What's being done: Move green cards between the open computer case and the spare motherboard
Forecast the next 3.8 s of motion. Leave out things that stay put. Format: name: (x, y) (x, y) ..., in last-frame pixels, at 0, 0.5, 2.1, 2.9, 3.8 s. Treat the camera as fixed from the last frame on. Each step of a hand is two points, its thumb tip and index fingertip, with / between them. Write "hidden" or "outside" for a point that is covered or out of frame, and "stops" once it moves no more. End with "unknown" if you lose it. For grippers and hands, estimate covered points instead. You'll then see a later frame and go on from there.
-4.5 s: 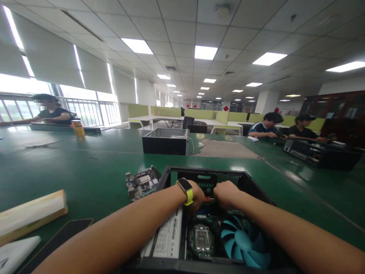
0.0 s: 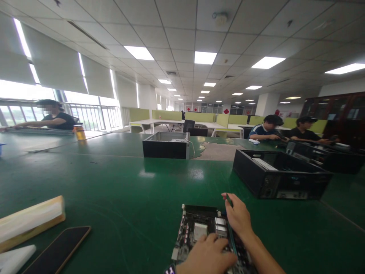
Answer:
black open computer case: (279, 174) (279, 174) (216, 229) stops
spare motherboard: (190, 222) (175, 206) (130, 192) stops
green RAM card: (229, 200) (266, 164) (210, 203) hidden hidden
right hand: (228, 202)/(223, 195) (263, 165)/(266, 168) (203, 213)/(220, 231) (227, 207)/(225, 205) (227, 208)/(224, 204)

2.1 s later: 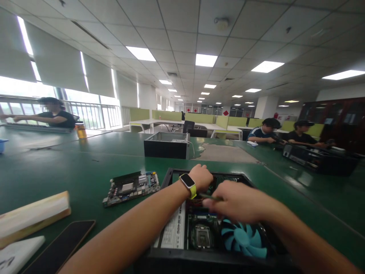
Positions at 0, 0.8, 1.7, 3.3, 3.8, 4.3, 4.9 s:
left hand: (208, 186)/(208, 186) (192, 219)/(194, 215) (195, 221)/(195, 215) (193, 222)/(195, 216) (191, 223)/(193, 215) (190, 225)/(194, 215) unknown
right hand: (204, 205)/(218, 221) (225, 203)/(223, 202) stops

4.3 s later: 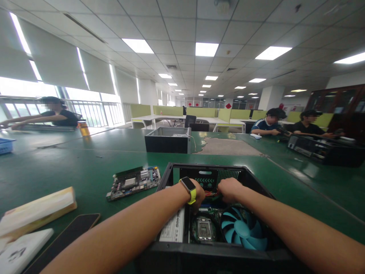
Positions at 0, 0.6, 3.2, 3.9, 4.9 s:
black open computer case: (216, 217) (216, 217) (225, 210) (265, 162) (266, 165)
spare motherboard: (134, 183) (134, 183) (140, 180) (179, 191) (198, 220)
green RAM card: hidden hidden (140, 255) (258, 188) (208, 195)
right hand: (226, 198)/(223, 195) (226, 198)/(223, 195) (153, 271)/(146, 259) (256, 187)/(251, 183) (210, 198)/(208, 192)

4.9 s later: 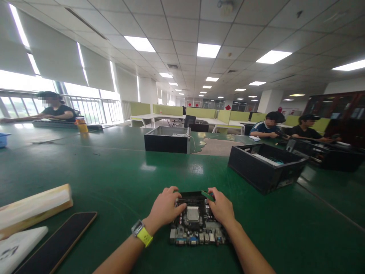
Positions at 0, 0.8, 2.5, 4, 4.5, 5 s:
black open computer case: (266, 167) (266, 167) (266, 170) (214, 216) stops
spare motherboard: (197, 221) (196, 220) (149, 179) (139, 177) stops
green RAM card: (207, 196) (207, 198) (269, 165) hidden hidden hidden
left hand: (185, 205)/(182, 200) (183, 204)/(182, 194) (161, 187)/(158, 175) (208, 209)/(206, 205) (197, 217)/(195, 210) (197, 218)/(195, 209)
right hand: (209, 199)/(207, 193) (208, 200)/(204, 194) (262, 162)/(263, 166) (220, 198)/(219, 191) (218, 194)/(217, 192) (218, 195)/(216, 192)

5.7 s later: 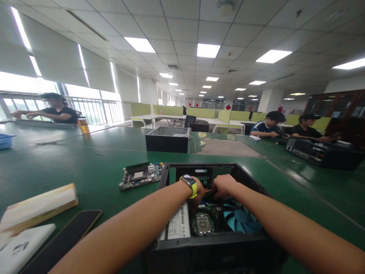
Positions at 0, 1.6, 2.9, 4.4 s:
black open computer case: (214, 213) hidden (264, 163) (261, 165)
spare motherboard: (141, 176) (144, 175) (205, 214) (206, 215)
left hand: (199, 214)/(198, 207) (154, 183)/(150, 177) (216, 264)/(210, 225) (183, 193)/(187, 193)

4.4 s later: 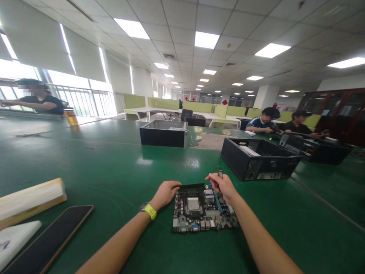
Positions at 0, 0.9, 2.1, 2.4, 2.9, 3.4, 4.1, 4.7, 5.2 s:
spare motherboard: (202, 209) (208, 223) (209, 222) (209, 222) (209, 222) (209, 222) (209, 223) (214, 224) (198, 207)
green RAM card: (220, 176) (232, 175) (243, 174) (246, 175) (247, 174) (211, 189) (210, 191) hidden hidden
left hand: (179, 187)/(183, 188) (186, 193)/(190, 194) (186, 193)/(190, 193) (186, 193)/(190, 193) (186, 193)/(190, 193) (186, 192)/(190, 193) (187, 192)/(189, 192) (206, 212)/(207, 196) (216, 234)/(213, 218)
right hand: (211, 175)/(209, 180) (226, 180)/(230, 189) (236, 182)/(241, 190) (239, 182)/(244, 190) (240, 181)/(245, 191) (207, 192)/(206, 190) (209, 196)/(208, 195) (223, 171)/(223, 176) (250, 151)/(251, 153)

